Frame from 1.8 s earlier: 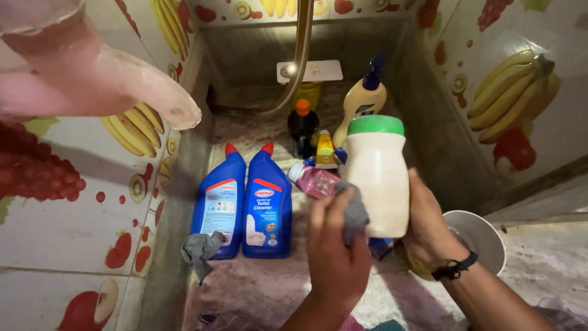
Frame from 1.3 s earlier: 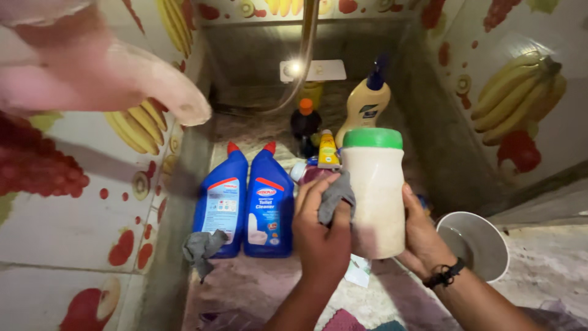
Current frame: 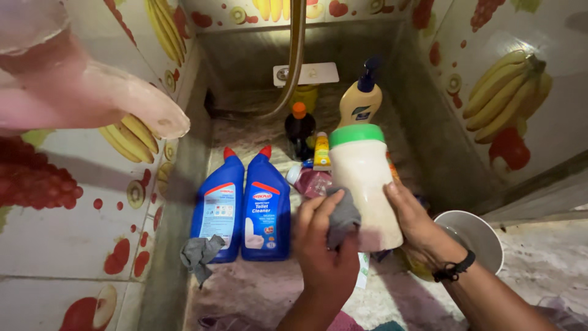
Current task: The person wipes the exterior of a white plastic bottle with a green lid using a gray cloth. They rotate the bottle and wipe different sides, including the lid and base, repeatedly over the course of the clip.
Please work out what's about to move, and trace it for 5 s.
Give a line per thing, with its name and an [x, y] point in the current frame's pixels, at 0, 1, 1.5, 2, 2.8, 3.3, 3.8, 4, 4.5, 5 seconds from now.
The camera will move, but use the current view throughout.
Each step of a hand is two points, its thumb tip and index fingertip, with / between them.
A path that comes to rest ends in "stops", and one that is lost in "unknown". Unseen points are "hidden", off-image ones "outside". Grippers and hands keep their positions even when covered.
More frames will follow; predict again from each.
white plastic bottle with green lid: [366, 188] [379, 178] [366, 190] [364, 185] [375, 186] [351, 190] [377, 182] [378, 183] [363, 193] [368, 191]
gray wiping cloth: [343, 216] [382, 212] [340, 207] [357, 209] [338, 210] [344, 200] [340, 215] [359, 216] [319, 207] [357, 211]
left hand: [349, 229]/[339, 194] [383, 261]/[400, 225] [340, 216]/[341, 185] [360, 233]/[359, 194] [341, 223]/[339, 186] [339, 227]/[347, 186] [345, 227]/[335, 196] [363, 244]/[356, 204] [328, 214]/[306, 183] [357, 224]/[350, 189]
right hand: [387, 181]/[367, 174] [401, 174]/[374, 179] [382, 182]/[359, 185] [390, 185]/[357, 189] [402, 183]/[374, 178] [367, 199]/[360, 187] [407, 183]/[379, 179] [404, 183]/[375, 182] [390, 185]/[359, 188] [384, 188]/[358, 191]

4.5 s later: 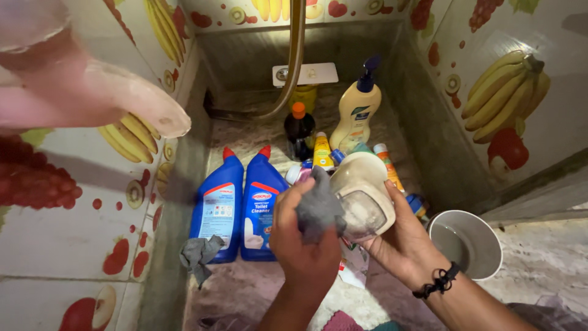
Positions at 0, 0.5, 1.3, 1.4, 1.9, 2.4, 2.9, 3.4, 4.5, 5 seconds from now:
white plastic bottle with green lid: [363, 193] [367, 191] [370, 190] [372, 193] [363, 202] [351, 186] [364, 196] [374, 194] [365, 201] [363, 201]
gray wiping cloth: [320, 207] [358, 211] [366, 223] [345, 209] [343, 204] [366, 204] [364, 200] [372, 224] [350, 224] [354, 225]
left hand: [329, 214]/[306, 184] [357, 224]/[350, 189] [371, 231]/[367, 200] [345, 223]/[339, 183] [355, 217]/[347, 181] [378, 232]/[382, 203] [371, 227]/[377, 200] [380, 242]/[384, 229] [359, 226]/[356, 204] [362, 226]/[359, 204]
right hand: [390, 186]/[359, 188] [383, 188]/[357, 192] [389, 188]/[362, 192] [387, 189]/[363, 190] [376, 197]/[354, 202] [377, 192]/[363, 195] [379, 189]/[360, 192] [392, 182]/[368, 185] [388, 187]/[363, 192] [386, 192]/[360, 197]

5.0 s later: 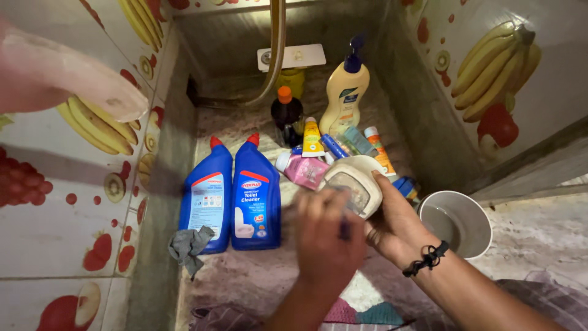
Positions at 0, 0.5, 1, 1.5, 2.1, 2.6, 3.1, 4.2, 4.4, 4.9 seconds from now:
white plastic bottle with green lid: [354, 184] [353, 189] [373, 178] [400, 172] [414, 170] [410, 168] [406, 171] [354, 203] [349, 202] [354, 208]
gray wiping cloth: [343, 208] [314, 193] [306, 215] hidden hidden [433, 249] [406, 254] [367, 233] [374, 227] [351, 229]
left hand: [351, 209]/[347, 187] [315, 191]/[309, 171] [293, 201]/[293, 197] [428, 279]/[443, 255] [419, 223]/[424, 210] [428, 256]/[435, 232] [405, 266]/[407, 242] [374, 237]/[371, 215] [385, 242]/[387, 219] [358, 229]/[356, 209]
right hand: [376, 174]/[350, 180] [376, 174]/[350, 180] [405, 154]/[375, 162] [437, 141]/[400, 149] [446, 137]/[405, 148] [442, 138]/[407, 149] [435, 144]/[402, 156] [371, 184]/[346, 193] [368, 191]/[349, 197] [372, 192]/[352, 198]

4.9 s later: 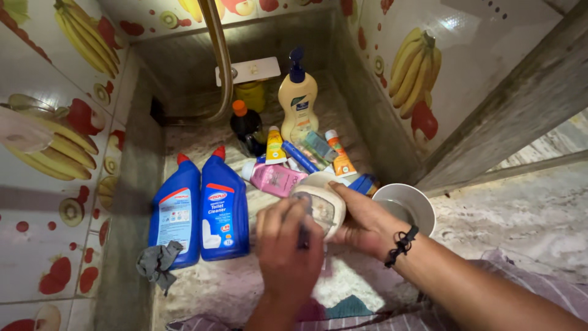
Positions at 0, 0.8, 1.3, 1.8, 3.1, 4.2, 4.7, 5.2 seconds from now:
white plastic bottle with green lid: [320, 202] [314, 200] [313, 200] [313, 197] [327, 193] [325, 188] [330, 184] [320, 187]
gray wiping cloth: [303, 219] [341, 221] [334, 216] [330, 214] [306, 225] [283, 221] [328, 244] [332, 231]
left hand: [311, 218]/[305, 200] [353, 250]/[354, 222] [349, 242]/[346, 214] [345, 235]/[343, 212] [313, 218]/[304, 201] [292, 213]/[284, 199] [340, 235]/[330, 228] [342, 234]/[338, 217]
right hand: [335, 185]/[317, 193] [326, 186]/[313, 199] [327, 187]/[309, 200] [327, 187]/[312, 198] [341, 176]/[322, 188] [341, 174]/[323, 181] [352, 169]/[331, 173] [341, 179]/[318, 196]

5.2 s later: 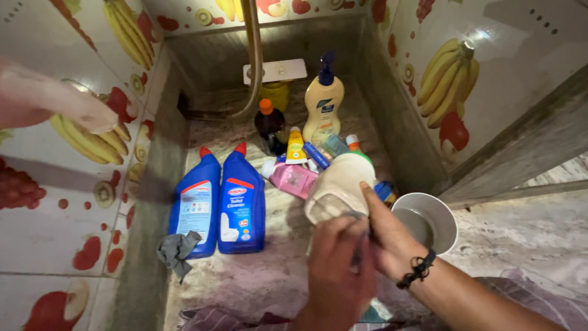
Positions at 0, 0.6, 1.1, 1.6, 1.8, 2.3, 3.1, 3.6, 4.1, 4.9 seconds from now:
white plastic bottle with green lid: [341, 190] [341, 186] [346, 188] [346, 194] [342, 192] [340, 192] [338, 196] [340, 178] stops
gray wiping cloth: [356, 234] [357, 218] [337, 211] [317, 231] [337, 229] [337, 227] [360, 223] [338, 216] [314, 213] [295, 208]
left hand: [364, 238]/[363, 221] [368, 249]/[371, 222] [347, 230]/[345, 208] [326, 225]/[325, 208] [343, 228]/[340, 208] [338, 222]/[336, 206] [366, 249]/[369, 227] [348, 232]/[344, 214] [323, 214]/[316, 193] [299, 199]/[298, 182]
right hand: [363, 184]/[338, 199] [360, 188]/[334, 200] [361, 188]/[340, 200] [364, 182]/[344, 189] [360, 186]/[343, 194] [357, 187]/[341, 194] [358, 187]/[340, 195] [349, 187]/[341, 192] [344, 198]/[351, 175] [360, 196]/[348, 174]

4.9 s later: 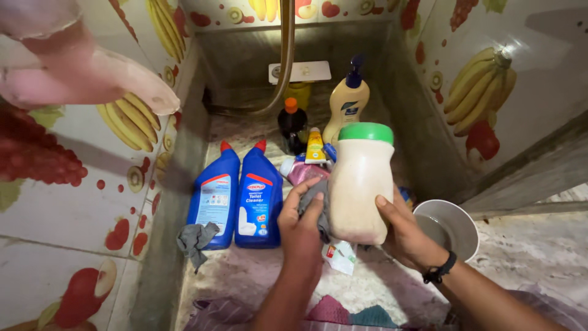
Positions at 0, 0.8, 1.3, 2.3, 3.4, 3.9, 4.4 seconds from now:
white plastic bottle with green lid: [361, 184] [342, 183] [343, 196] [333, 186] [351, 187] [361, 184] [351, 189]
gray wiping cloth: [316, 205] [365, 215] [339, 222] [351, 203] [323, 206] [346, 204] [320, 211]
left hand: [321, 197]/[321, 180] [377, 233]/[379, 209] [351, 215]/[341, 199] [376, 236]/[387, 211] [327, 201]/[319, 190] [352, 207]/[350, 194] [322, 205]/[315, 200]
right hand: [381, 199]/[369, 176] [371, 195]/[347, 202] [367, 199]/[342, 205] [378, 188]/[355, 181] [381, 191]/[359, 191] [390, 185]/[363, 186] [368, 192]/[362, 177]

